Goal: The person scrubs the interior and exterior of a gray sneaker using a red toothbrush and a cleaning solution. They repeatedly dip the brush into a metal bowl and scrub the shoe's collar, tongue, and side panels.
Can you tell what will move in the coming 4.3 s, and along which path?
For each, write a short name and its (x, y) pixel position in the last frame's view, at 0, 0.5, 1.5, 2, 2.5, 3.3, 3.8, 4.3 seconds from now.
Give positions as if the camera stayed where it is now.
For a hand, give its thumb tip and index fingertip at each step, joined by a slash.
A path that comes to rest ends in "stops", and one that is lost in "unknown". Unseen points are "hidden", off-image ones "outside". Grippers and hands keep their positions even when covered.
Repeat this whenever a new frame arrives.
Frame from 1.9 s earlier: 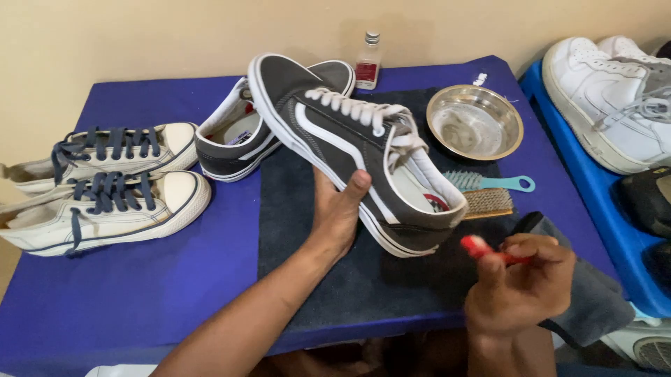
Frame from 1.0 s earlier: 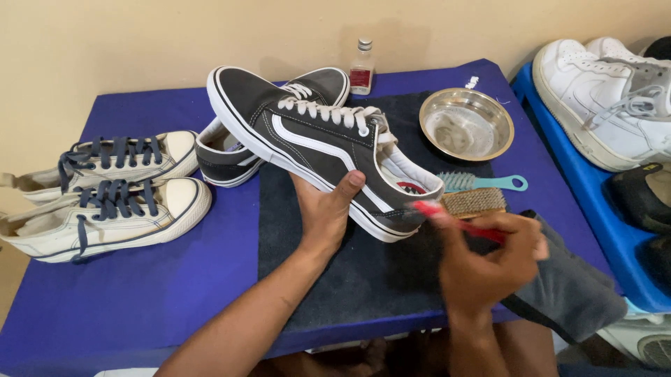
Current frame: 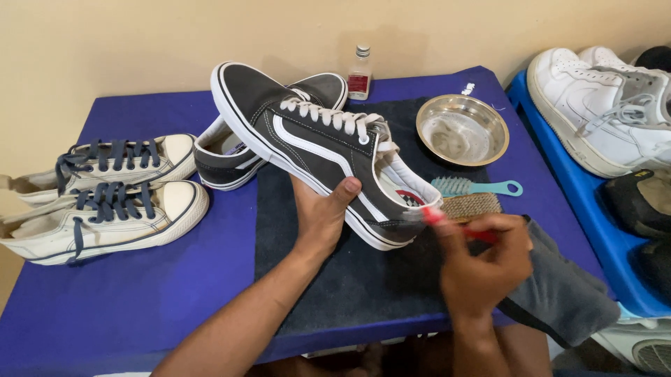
gray sneaker with white stripe: (327, 152) (339, 162) (369, 195) (371, 199) (375, 204) (375, 199) stops
red toothbrush: (472, 234) (464, 225) (411, 255) (406, 258) (405, 261) (436, 238) (431, 197) (411, 214)
left hand: (354, 179)/(310, 128) (313, 159)/(331, 130) (337, 160)/(399, 178) (342, 163)/(397, 178) (351, 163)/(400, 177) (359, 165)/(399, 177) (360, 166)/(395, 176) (359, 165)/(393, 175)
right hand: (435, 210)/(470, 229) (441, 220)/(460, 222) (388, 261)/(418, 251) (389, 274)/(415, 249) (382, 272)/(413, 258) (407, 223)/(408, 222) (374, 211)/(405, 193) (380, 218)/(373, 193)

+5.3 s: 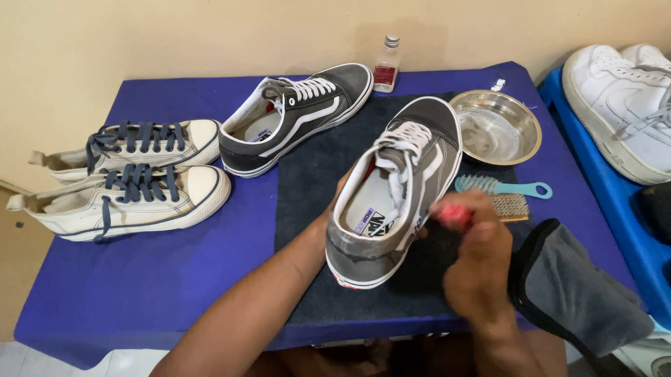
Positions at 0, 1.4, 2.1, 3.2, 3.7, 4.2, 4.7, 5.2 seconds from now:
gray sneaker with white stripe: (391, 191) (378, 175) (398, 177) (379, 163) (377, 167) (394, 184) (391, 184) (388, 169)
red toothbrush: (456, 215) (451, 280) stops
dark gray cloth: (577, 288) (568, 274) hidden (402, 248) (406, 245) (513, 215) (438, 235) (396, 245)
left hand: (376, 150)/(419, 156) (346, 143)/(393, 138) (354, 147)/(384, 137) (354, 150)/(396, 147) (354, 152)/(397, 147) (365, 148)/(410, 157) (363, 154)/(407, 154) (362, 153)/(406, 163)
right hand: (492, 227)/(435, 212) (519, 273)/(526, 247) unknown

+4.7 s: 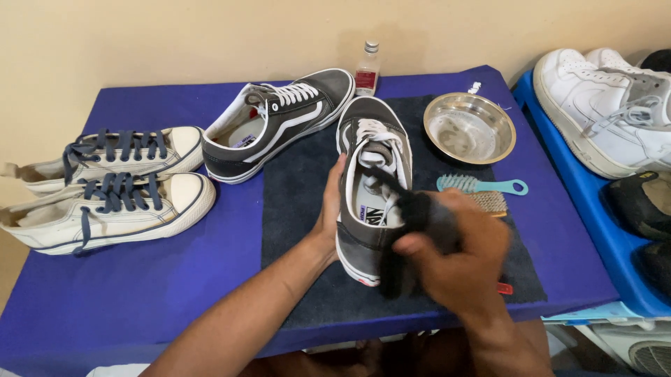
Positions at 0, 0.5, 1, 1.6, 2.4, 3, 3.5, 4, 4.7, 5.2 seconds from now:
gray sneaker with white stripe: (374, 183) (370, 168) (385, 188) (361, 185) (352, 196) (345, 204) (348, 190) (363, 179) (353, 199) (359, 202)
red toothbrush: (503, 288) (503, 288) (503, 288) (503, 288) (503, 288) (442, 240) (439, 227) (456, 219) (457, 222) (473, 195)
dark gray cloth: (417, 230) (375, 241) (464, 218) (519, 234) (578, 242) stops
left hand: (346, 154)/(388, 153) (345, 154)/(388, 161) (355, 158)/(397, 164) (358, 145)/(396, 157) (335, 166)/(339, 180) (318, 208)/(338, 154) (295, 172)/(342, 157) (349, 163)/(316, 137) (347, 132)/(351, 133) (349, 174)/(358, 148)
right hand: (421, 239)/(432, 206) (373, 227)/(400, 248) (509, 191)/(475, 203) (485, 252)/(495, 227) (497, 246)/(503, 237) (463, 270)/(459, 254) (448, 249)/(444, 242) (434, 255)/(447, 245) (440, 251)/(449, 245) (483, 236)/(478, 222)

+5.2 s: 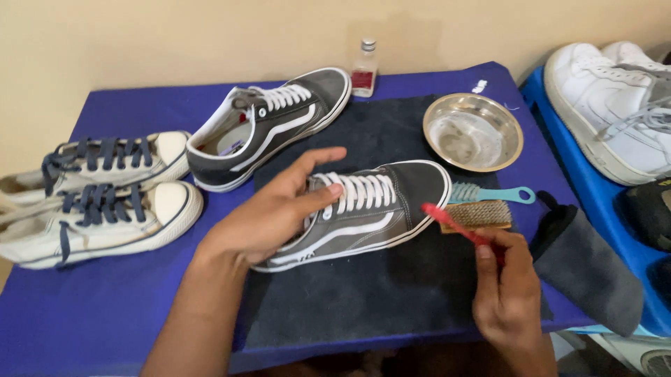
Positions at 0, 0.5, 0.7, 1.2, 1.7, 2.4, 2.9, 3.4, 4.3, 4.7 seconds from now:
gray sneaker with white stripe: (351, 215) (353, 212) (351, 208) (350, 212) (349, 215) (342, 220) (334, 234) (330, 227) (329, 228) (325, 230)
red toothbrush: (467, 232) (486, 170) (483, 165) (482, 167) (480, 178) (474, 173) (484, 171) (470, 168) (407, 240) (389, 209)
left hand: (339, 186)/(351, 156) (320, 159)/(347, 148) (315, 157)/(343, 145) (326, 164)/(347, 148) (331, 163)/(355, 153) (326, 242)/(372, 178) (315, 223)/(355, 161) (304, 218)/(344, 153) (308, 210)/(341, 137) (310, 214)/(353, 167)
right hand: (485, 250)/(480, 234) (491, 186)/(492, 166) (494, 181)/(489, 165) (491, 185)/(486, 167) (489, 201)/(486, 181) (490, 198)/(487, 177) (494, 196)/(493, 172) (485, 200)/(485, 172) (408, 232)/(426, 236) (378, 202)/(410, 205)

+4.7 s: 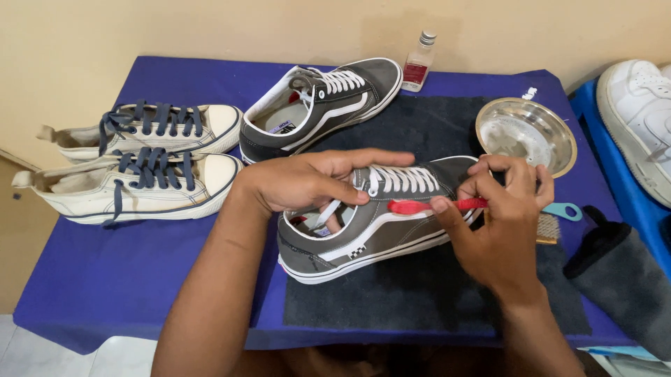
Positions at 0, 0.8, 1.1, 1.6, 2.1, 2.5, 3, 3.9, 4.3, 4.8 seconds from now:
gray sneaker with white stripe: (377, 220) (384, 221) (384, 220) (389, 221) (385, 220) (383, 221) (381, 221) (381, 221) (391, 215) (393, 208)
red toothbrush: (451, 205) (484, 213) (486, 214) (467, 212) (435, 229) (456, 224) (434, 216) (431, 225) (456, 229) (423, 204)
left hand: (369, 202)/(414, 160) (373, 210)/(415, 145) (373, 210)/(415, 145) (375, 214)/(418, 149) (376, 215)/(418, 157) (374, 210)/(416, 159) (375, 212)/(418, 159) (376, 202)/(419, 144) (391, 189)/(424, 130) (388, 183)/(415, 128)
right hand: (433, 197)/(462, 205) (454, 206)/(482, 217) (455, 207)/(483, 217) (443, 210)/(475, 221) (414, 225)/(446, 234) (420, 221)/(449, 231) (397, 224)/(439, 224) (406, 225)/(441, 226) (431, 225)/(456, 229) (400, 208)/(426, 201)

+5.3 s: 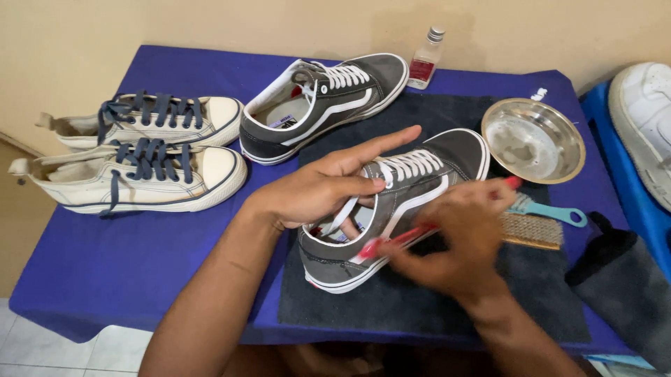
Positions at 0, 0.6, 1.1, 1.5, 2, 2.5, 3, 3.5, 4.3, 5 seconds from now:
red toothbrush: (425, 227) (422, 226) (431, 214) (460, 194) (450, 195) (436, 211) (427, 218) (431, 217) (446, 202) (455, 203)
right hand: (374, 242)/(425, 224) (378, 240)/(423, 222) (398, 213)/(434, 211) (422, 193)/(454, 198) (409, 202)/(444, 204) (389, 226)/(428, 221) (391, 227)/(428, 225) (389, 228)/(428, 224) (409, 199)/(442, 205) (410, 198)/(452, 208)

